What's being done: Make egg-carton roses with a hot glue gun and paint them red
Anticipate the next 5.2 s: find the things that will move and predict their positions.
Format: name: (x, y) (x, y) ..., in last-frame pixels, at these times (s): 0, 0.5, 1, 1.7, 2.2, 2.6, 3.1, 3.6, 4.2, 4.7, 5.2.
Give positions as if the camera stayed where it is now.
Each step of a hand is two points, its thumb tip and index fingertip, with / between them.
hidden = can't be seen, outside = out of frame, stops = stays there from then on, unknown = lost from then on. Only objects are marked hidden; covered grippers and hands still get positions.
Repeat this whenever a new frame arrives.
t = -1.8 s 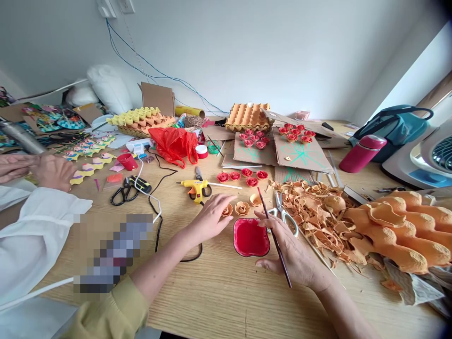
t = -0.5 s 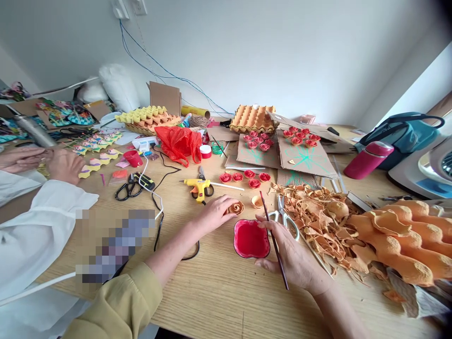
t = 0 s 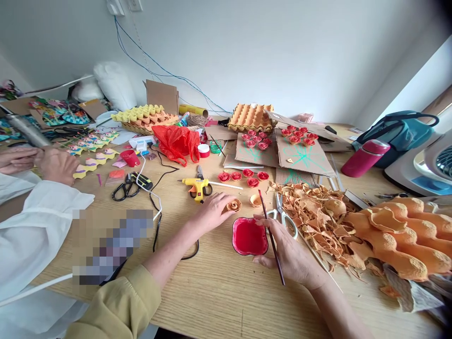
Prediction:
long dark paintbrush: (271, 236) (270, 229) (283, 223) (283, 220) (298, 226) (327, 243) (332, 234) (333, 228) (338, 232) stops
orange egg-carton rose: (235, 205) (235, 205) (235, 205) (235, 205) (235, 205) (235, 205) (235, 205) (235, 205) (235, 205) (236, 198) (214, 186)
left hand: (233, 211)/(237, 201) (233, 212)/(239, 199) (226, 219)/(233, 211) (241, 251)/(239, 209) (245, 252)/(244, 211) (224, 213)/(225, 197) (223, 216)/(223, 199) (222, 215)/(223, 201) (224, 213)/(227, 197) (233, 204)/(239, 198) (219, 190)/(217, 186)
right hand: (256, 254)/(255, 226) (255, 248)/(256, 216) (272, 222)/(274, 216) (276, 222)/(274, 214) (287, 216)/(281, 208) (304, 221)/(296, 212) (299, 227)/(294, 221) (295, 229)/(289, 230) (293, 231)/(287, 232) (291, 232)/(286, 233) (294, 233)/(288, 235)

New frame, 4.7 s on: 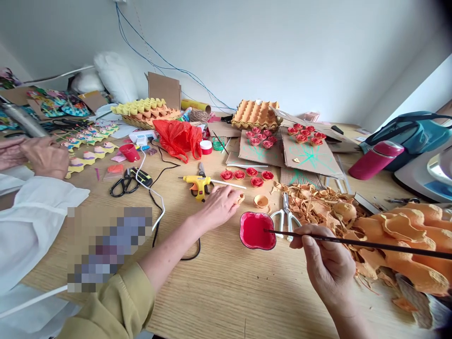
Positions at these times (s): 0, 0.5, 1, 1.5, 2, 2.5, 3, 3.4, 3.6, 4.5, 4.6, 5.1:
long dark paintbrush: (360, 243) (357, 243) (354, 243) (358, 245) (357, 246) (357, 245) (355, 245) (357, 245) (356, 245) (348, 244) (346, 243) (347, 247)
orange egg-carton rose: (240, 198) (219, 184) (225, 193) (236, 206) stops
left hand: (236, 204)/(242, 198) (222, 189)/(220, 185) (226, 201)/(229, 190) (234, 211)/(239, 203) (220, 209)/(226, 202) (234, 205)/(232, 200) (234, 208)/(231, 203) (239, 214)/(230, 208) (238, 217)/(229, 210) (216, 208)/(224, 190) (218, 212)/(223, 193) (225, 215)/(227, 196)
right hand: (301, 237)/(295, 238) (304, 238)/(297, 241) (303, 238)/(296, 242) (302, 241)/(296, 243) (301, 241)/(295, 242) (302, 241)/(296, 240) (302, 239)/(295, 238) (298, 238)/(291, 237) (295, 239)/(287, 236) stops

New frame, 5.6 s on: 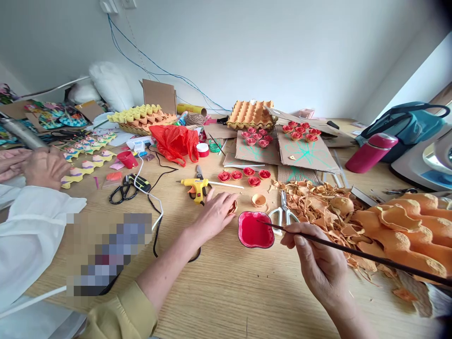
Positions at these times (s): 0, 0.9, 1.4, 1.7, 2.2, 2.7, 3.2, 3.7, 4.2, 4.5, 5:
long dark paintbrush: (353, 251) (333, 241) (328, 239) (326, 238) (323, 236) (346, 232) (334, 255) (333, 259) (332, 266) (335, 264) (331, 274)
orange egg-carton rose: (232, 207) (229, 221) (229, 222) (230, 221) (229, 218) (234, 217) (240, 223) (244, 228) stops
left hand: (232, 212)/(240, 198) (236, 226)/(238, 214) (233, 226)/(238, 218) (232, 226)/(239, 217) (233, 227)/(239, 212) (236, 226)/(239, 206) (242, 233)/(247, 212) (246, 240)/(252, 218) (246, 241)/(253, 220) stops
right hand: (293, 238)/(284, 233) (285, 238)/(280, 243) (282, 238)/(277, 243) (281, 239)/(276, 244) (281, 240)/(276, 247) (294, 234)/(287, 243) (300, 247)/(283, 240) (288, 246)/(276, 239) (291, 255)/(276, 252) (292, 251)/(279, 247) (290, 260)/(274, 256)

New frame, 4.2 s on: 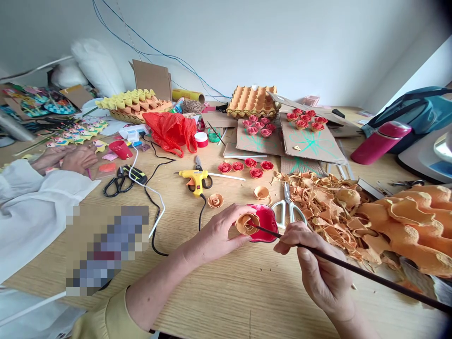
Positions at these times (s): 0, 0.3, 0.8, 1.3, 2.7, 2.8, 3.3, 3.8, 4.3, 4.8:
long dark paintbrush: (347, 266) (351, 264) (348, 276) (335, 286) (336, 222) (365, 231) (345, 277) (329, 286) (330, 286) (337, 282)
orange egg-carton rose: (248, 224) (249, 224) (248, 226) (247, 225) (239, 213) (239, 213) (245, 222) stops
left hand: (249, 235)/(258, 214) (251, 237)/(259, 216) (250, 236)/(260, 217) (250, 234)/(259, 216) (239, 220)/(245, 200) (240, 220)/(246, 203) (247, 227)/(255, 211) (249, 229)/(257, 214) (249, 228)/(257, 213) (247, 226)/(254, 212)
right hand: (301, 253)/(283, 249) (301, 248)/(286, 244) (300, 259)/(282, 254) (293, 265)/(275, 258) (288, 232)/(289, 241) (294, 232)/(294, 237) (284, 248)/(289, 247) (280, 251)/(277, 254) (280, 252)/(277, 255) (286, 251)/(282, 255)

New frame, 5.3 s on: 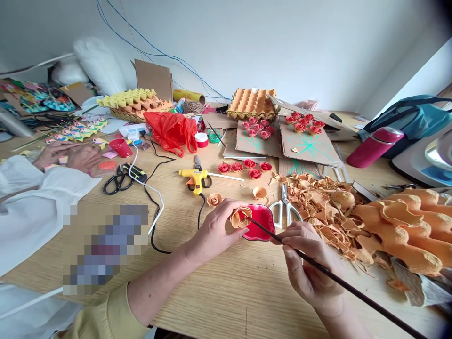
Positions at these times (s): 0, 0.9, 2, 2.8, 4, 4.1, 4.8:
long dark paintbrush: (335, 279) (349, 266) (325, 274) (321, 240) (312, 272) (312, 272) (333, 276)
left hand: (244, 225)/(248, 209) (243, 229)/(252, 212) (239, 226)/(252, 211) (243, 228)/(249, 207) (254, 232)/(253, 212) (253, 233)/(252, 211) (246, 230)/(249, 208)
right hand: (284, 249)/(281, 250) (294, 240)/(287, 239) (288, 248)/(280, 249) (278, 234)/(281, 242) (285, 252)/(274, 252) (285, 253)/(275, 253) (290, 250)/(280, 251)

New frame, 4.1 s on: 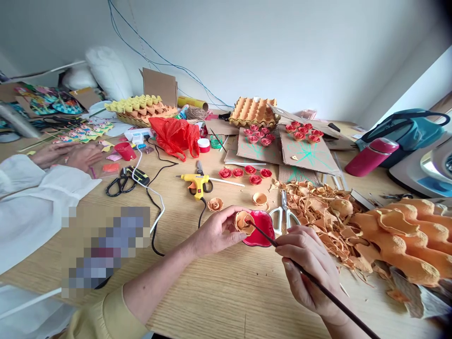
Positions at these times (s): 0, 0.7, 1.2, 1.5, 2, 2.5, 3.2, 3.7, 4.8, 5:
long dark paintbrush: (311, 278) (331, 281) (331, 282) (336, 283) (353, 250) (336, 263) (330, 262) (333, 261) stops
orange egg-carton rose: (244, 223) (245, 224) (244, 225) (244, 224) (235, 217) (224, 226) (223, 223) (219, 217) (214, 213) (202, 200)
left hand: (254, 238)/(253, 216) (246, 235)/(249, 214) (245, 232)/(255, 217) (244, 231)/(252, 216) (239, 228)/(243, 208) (243, 216)/(239, 222) (241, 221)/(239, 227) (236, 217)/(235, 222) (229, 210)/(228, 214) (217, 197)/(215, 200)
right hand: (285, 259)/(275, 258) (289, 255)/(280, 256) (285, 254)/(277, 255) (286, 255)/(278, 256) (306, 236)/(298, 233) (294, 242)/(284, 240) (287, 244)/(277, 240) (290, 243)/(281, 239) (292, 242)/(282, 239) (295, 242)/(285, 238)

